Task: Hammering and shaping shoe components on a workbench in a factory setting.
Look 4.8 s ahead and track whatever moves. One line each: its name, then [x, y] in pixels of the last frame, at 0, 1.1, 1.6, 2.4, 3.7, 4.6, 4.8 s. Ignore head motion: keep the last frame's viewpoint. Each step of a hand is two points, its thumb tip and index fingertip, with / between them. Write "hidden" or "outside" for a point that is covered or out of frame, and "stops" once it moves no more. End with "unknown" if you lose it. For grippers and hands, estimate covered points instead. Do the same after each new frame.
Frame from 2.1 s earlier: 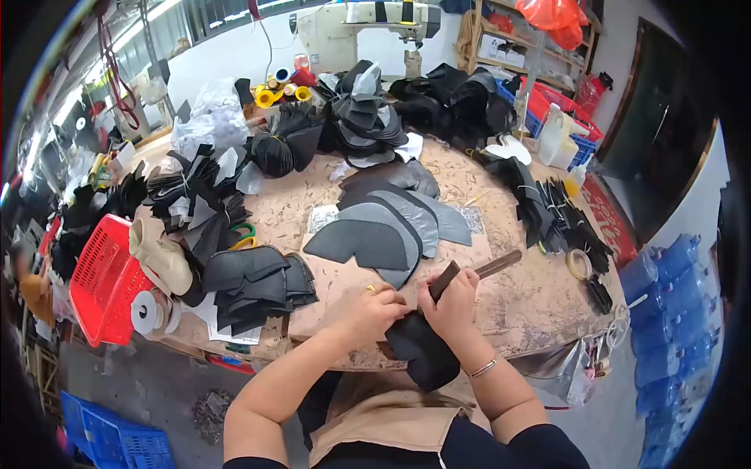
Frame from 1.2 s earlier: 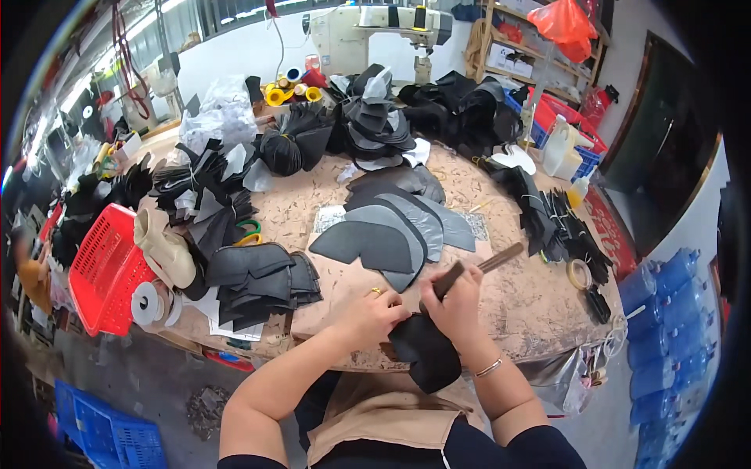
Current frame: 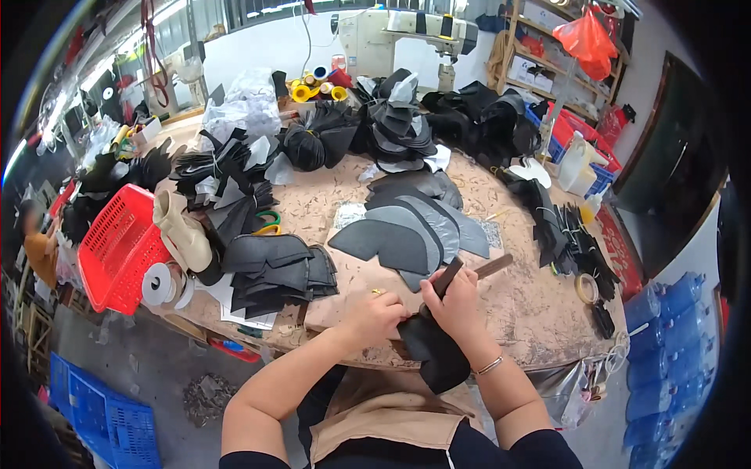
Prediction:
metal cobbler's hammer with wooden handle: [465, 276] [455, 279] [455, 282] [460, 275] [505, 316] [505, 317] [506, 310]
black notched leather shoe piece: [434, 351] [434, 352] [431, 351] [431, 349] [276, 248] stops
black notched leather shoe piece: [381, 243] [381, 243] [381, 243] [381, 243] [389, 252] [404, 352] [406, 351]
left hand: [401, 321]/[407, 315] [397, 354]/[404, 328] [397, 352]/[402, 328] [408, 357]/[422, 345] [399, 230]/[407, 217] [421, 311]/[422, 306] [426, 307]/[428, 305]
right hand: [423, 284]/[434, 284] [420, 286]/[428, 286] [417, 285]/[427, 288] [432, 275]/[438, 275] [473, 313]/[480, 311] [485, 308]/[493, 302] [482, 303]/[492, 296]

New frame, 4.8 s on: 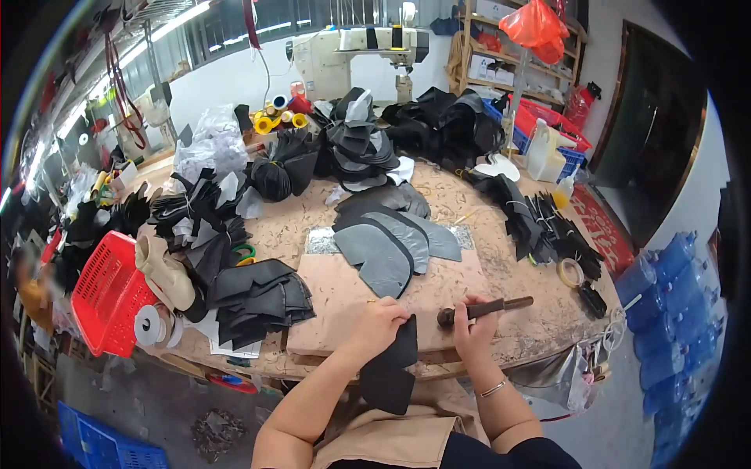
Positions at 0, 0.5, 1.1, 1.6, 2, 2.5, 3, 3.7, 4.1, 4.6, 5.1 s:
metal cobbler's hammer with wooden handle: [485, 308] [461, 279] [460, 284] [453, 285] [447, 282] [443, 279] [446, 274] [431, 280] [432, 281] [438, 281] [430, 283]
left hand: [404, 318]/[405, 316] [394, 327]/[405, 323] [395, 328]/[406, 320] [386, 331]/[398, 322] [383, 331]/[395, 325] [379, 331]/[391, 321] [379, 336]/[391, 325] [378, 337]/[387, 325] [375, 335]/[384, 327] [375, 336]/[382, 327] [374, 342]/[381, 332]
right hand: [459, 306]/[468, 297] [424, 283]/[428, 280] [420, 295]/[426, 291] [412, 295]/[419, 295] [407, 293]/[414, 293] [399, 296]/[408, 293] [398, 293]/[405, 291] [389, 299]/[396, 296] [392, 295]/[399, 295] [394, 295]/[402, 294] [390, 301]/[397, 299]

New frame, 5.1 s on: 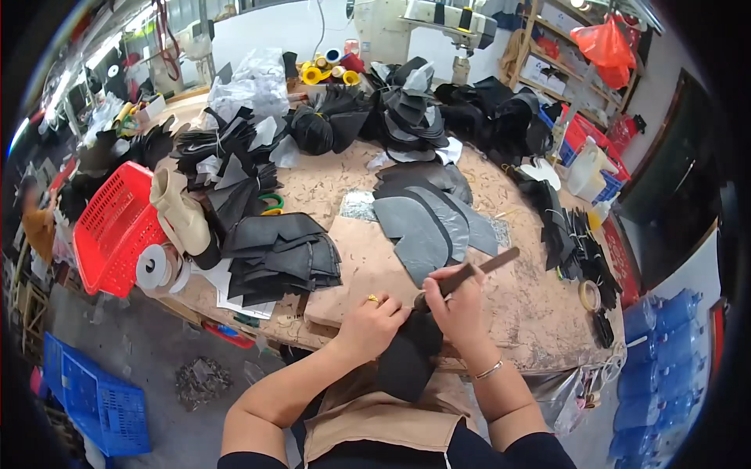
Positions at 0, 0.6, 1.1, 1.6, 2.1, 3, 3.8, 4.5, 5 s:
metal cobbler's hammer with wooden handle: [469, 273] [463, 276] [465, 278] [456, 275] [464, 280] [512, 329] [506, 308] [509, 309] [501, 300]
black notched leather shoe piece: [408, 354] [408, 353] [408, 355] [406, 358] [408, 356] [417, 342] [426, 351] stops
left hand: [394, 322]/[404, 312] [394, 320]/[399, 311] [394, 326]/[400, 317] [392, 329]/[397, 317] [396, 327]/[400, 319] [427, 312]/[437, 311] [432, 326]/[441, 320] [427, 331]/[441, 324] [422, 326]/[433, 324]
right hand: [424, 283]/[432, 283] [422, 282]/[429, 283] [420, 287]/[428, 287] [412, 285]/[420, 287] [422, 285]/[431, 286] [480, 321]/[490, 319] [460, 318]/[472, 312] [470, 310]/[480, 309] [457, 311]/[469, 307]

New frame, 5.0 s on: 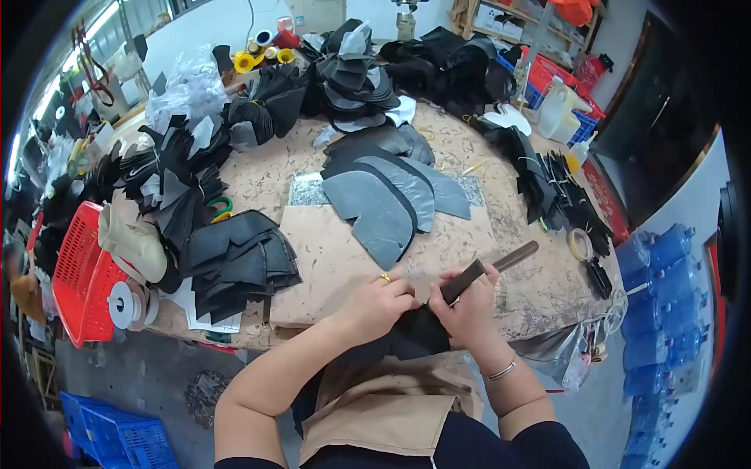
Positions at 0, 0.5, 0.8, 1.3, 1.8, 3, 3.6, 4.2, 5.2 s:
metal cobbler's hammer with wooden handle: [482, 271] [481, 268] [476, 268] [478, 263] [471, 262] [490, 253] [496, 255] [484, 248] [462, 251]
black notched leather shoe piece: [408, 333] [408, 333] [408, 335] [405, 333] [404, 333] [422, 316] [419, 314] [418, 315] [406, 315]
left hand: [400, 310]/[412, 305] [397, 313]/[414, 301] [397, 313]/[413, 300] [393, 311]/[404, 306] [390, 311]/[400, 304] [416, 291]/[428, 287] [406, 290]/[418, 286] [402, 291]/[411, 289] [385, 287]/[393, 280]
right hand: [434, 289]/[447, 284] [434, 285]/[446, 278] [426, 285]/[435, 281] [425, 282]/[436, 273] [420, 279]/[431, 272] [443, 261]/[456, 253] [444, 262]/[455, 255] [431, 266]/[444, 254] [413, 268]/[424, 259]

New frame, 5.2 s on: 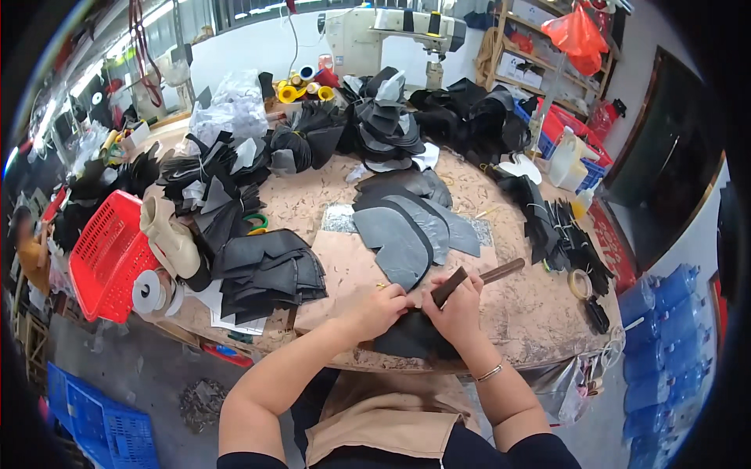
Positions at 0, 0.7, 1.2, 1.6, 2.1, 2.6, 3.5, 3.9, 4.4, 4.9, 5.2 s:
metal cobbler's hammer with wooden handle: [468, 280] [476, 277] [460, 277] [456, 277] [453, 276] [459, 271] [456, 276] [448, 278] [453, 275] [494, 293] [490, 299]
black notched leather shoe piece: [414, 337] [417, 335] [418, 336] [420, 338] [416, 337] [418, 337] [418, 338] [418, 336] [421, 338] [424, 352] [421, 353]
left hand: [398, 310]/[406, 304] [396, 316]/[401, 312] [395, 314]/[401, 309] [391, 322]/[401, 312] [386, 317]/[395, 309] [388, 322]/[397, 313] [383, 329]/[394, 313] [384, 328]/[389, 317] [385, 331]/[392, 317] [414, 311]/[419, 309] [412, 315]/[417, 312]
right hand: [424, 293]/[435, 285] [423, 288]/[436, 278] [414, 288]/[425, 280] [410, 290]/[419, 283] [409, 288]/[417, 280] [407, 289]/[417, 281] [404, 291]/[414, 283] [401, 292]/[410, 283] [404, 292]/[414, 284] [451, 293]/[467, 285] [444, 303]/[456, 298]

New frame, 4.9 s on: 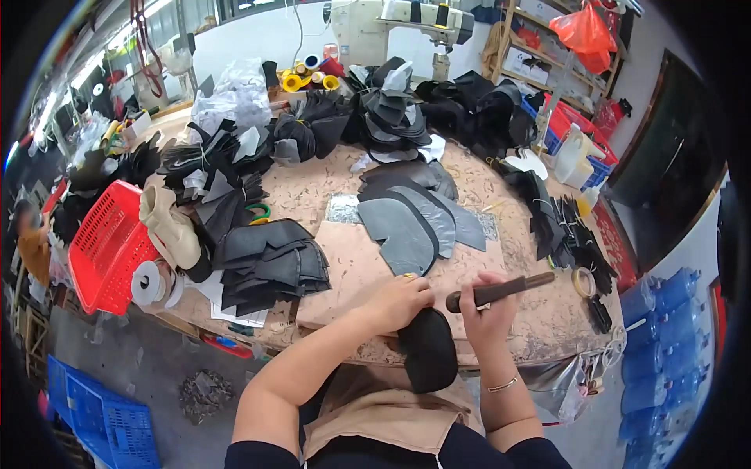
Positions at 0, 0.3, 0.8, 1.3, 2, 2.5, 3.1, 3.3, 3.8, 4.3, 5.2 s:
metal cobbler's hammer with wooden handle: [501, 290] [496, 295] [478, 279] [482, 285] [473, 277] [472, 276] [468, 276] [476, 270] [464, 272] [462, 267] [451, 271]
left hand: [420, 305]/[424, 304] [417, 310]/[422, 307] [406, 313]/[420, 308] [409, 311]/[421, 301] [403, 315]/[415, 306] [406, 309]/[408, 304] [395, 313]/[410, 301] [393, 314]/[410, 303] [397, 311]/[402, 304] [396, 321]/[401, 308] [397, 335]/[400, 317]
right hand: [458, 288]/[474, 280] [450, 299]/[462, 293] [432, 288]/[443, 277] [438, 290]/[452, 281] [433, 283]/[445, 279] [426, 283]/[439, 275] [421, 286]/[434, 277] [430, 279]/[443, 269] [420, 281]/[431, 274] [421, 283]/[432, 274] [407, 286]/[417, 277]

